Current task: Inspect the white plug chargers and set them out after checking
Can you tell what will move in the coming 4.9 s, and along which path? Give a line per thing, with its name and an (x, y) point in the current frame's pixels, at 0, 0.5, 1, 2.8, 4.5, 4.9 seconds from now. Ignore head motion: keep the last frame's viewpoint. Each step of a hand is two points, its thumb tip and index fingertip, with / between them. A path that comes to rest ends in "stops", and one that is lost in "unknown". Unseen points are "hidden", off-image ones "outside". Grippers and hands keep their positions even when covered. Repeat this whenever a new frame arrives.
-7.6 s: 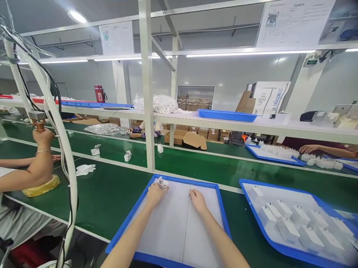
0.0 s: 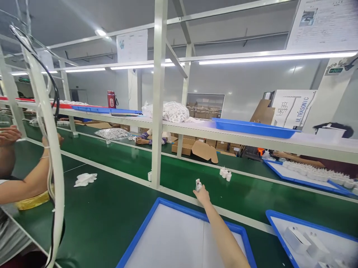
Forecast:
white plug charger: (199, 185) (204, 189) hidden (225, 192) hidden hidden
white plug charger: (150, 176) hidden hidden (180, 183) (178, 259) (178, 259)
blue tray with white liner: (187, 244) (187, 244) (235, 163) (253, 120) stops

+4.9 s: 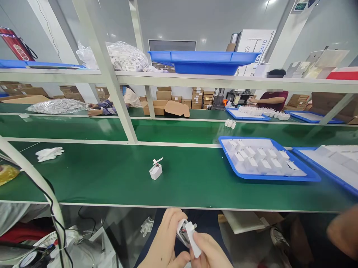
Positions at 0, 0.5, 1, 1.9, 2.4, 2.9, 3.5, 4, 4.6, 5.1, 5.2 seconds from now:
white plug charger: (187, 234) (185, 250) (187, 248) (184, 249) (184, 246) (184, 254) (187, 256) (186, 255) (188, 251) (195, 210) (204, 198)
left hand: (190, 257)/(190, 222) (191, 248)/(188, 236) (196, 244)/(189, 232) (191, 246)/(189, 235) (191, 244)/(186, 233) (198, 258)/(185, 239) outside/(192, 242) (197, 266)/(196, 244) outside/(197, 248) (188, 200)/(196, 202) (193, 193)/(196, 185)
right hand: (197, 232)/(192, 248) (188, 249)/(197, 260) (187, 247)/(197, 263) (187, 251)/(192, 264) (182, 249)/(198, 266) (186, 251)/(191, 258) outside/(183, 241) (188, 265)/(182, 249) (190, 248)/(184, 242) (193, 227)/(199, 206) (206, 205)/(208, 196)

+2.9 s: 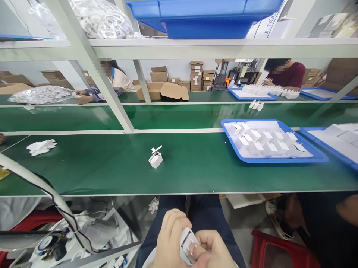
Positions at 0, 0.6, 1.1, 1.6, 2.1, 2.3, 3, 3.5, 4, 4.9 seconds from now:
white plug charger: (189, 245) (192, 248) (191, 251) (193, 244) (198, 199) (207, 187) (248, 150) stops
white plug charger: (156, 159) (156, 159) (156, 159) (156, 159) (156, 159) (156, 159) (155, 160) (184, 188) (190, 205) (181, 198)
left hand: (204, 249)/(189, 230) (201, 263)/(197, 232) (203, 261)/(201, 236) (211, 265)/(202, 237) (191, 190)/(199, 190) (196, 182)/(199, 173) (157, 160)/(152, 159) (189, 191)/(183, 183) (186, 216)/(200, 208) (175, 202)/(181, 188)
right hand: (191, 242)/(195, 243) (196, 263)/(188, 229) (194, 260)/(186, 239) (195, 241)/(189, 231) (197, 214)/(203, 193) (210, 192)/(211, 183) (249, 151)/(250, 148) (209, 170)/(198, 171) (199, 191)/(193, 193) (187, 192)/(184, 212)

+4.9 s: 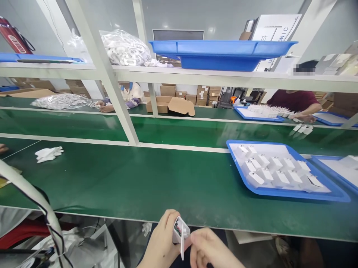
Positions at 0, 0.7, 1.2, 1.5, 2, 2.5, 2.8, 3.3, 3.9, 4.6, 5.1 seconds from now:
white plug charger: (181, 232) (185, 252) (191, 256) (190, 264) outside outside (192, 250) (192, 230) (187, 231) (187, 224) (185, 232)
left hand: (174, 237)/(182, 219) (181, 248)/(186, 239) (184, 248)/(192, 242) (190, 258)/(194, 248) outside/(198, 266) outside/(198, 267) (195, 261)/(196, 239) (192, 234)/(195, 216) (188, 228)/(188, 223) (187, 218)/(186, 217) (188, 226)/(188, 225)
right hand: (189, 228)/(184, 253) (184, 249)/(192, 261) (189, 257)/(200, 267) (192, 265)/outside outside/(183, 239) outside/(184, 244) (190, 252)/(190, 222) (196, 232)/(194, 219) (194, 228)/(193, 238) (194, 221)/(194, 237) (189, 230)/(195, 246)

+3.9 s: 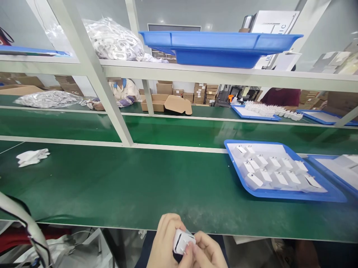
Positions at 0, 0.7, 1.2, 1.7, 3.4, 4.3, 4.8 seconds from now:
white plug charger: (183, 243) (183, 234) (181, 243) (182, 245) (187, 250) (184, 251) (184, 256)
left hand: (185, 240)/(185, 235) (183, 229)/(183, 227) (185, 239)/(185, 237) (185, 241)/(186, 239) (190, 242)/(190, 243) (189, 242)/(186, 243) (192, 250)/(191, 253)
right hand: (191, 241)/(190, 250) (191, 233)/(191, 248) (185, 244)/(192, 259) (188, 246)/(183, 233) unknown

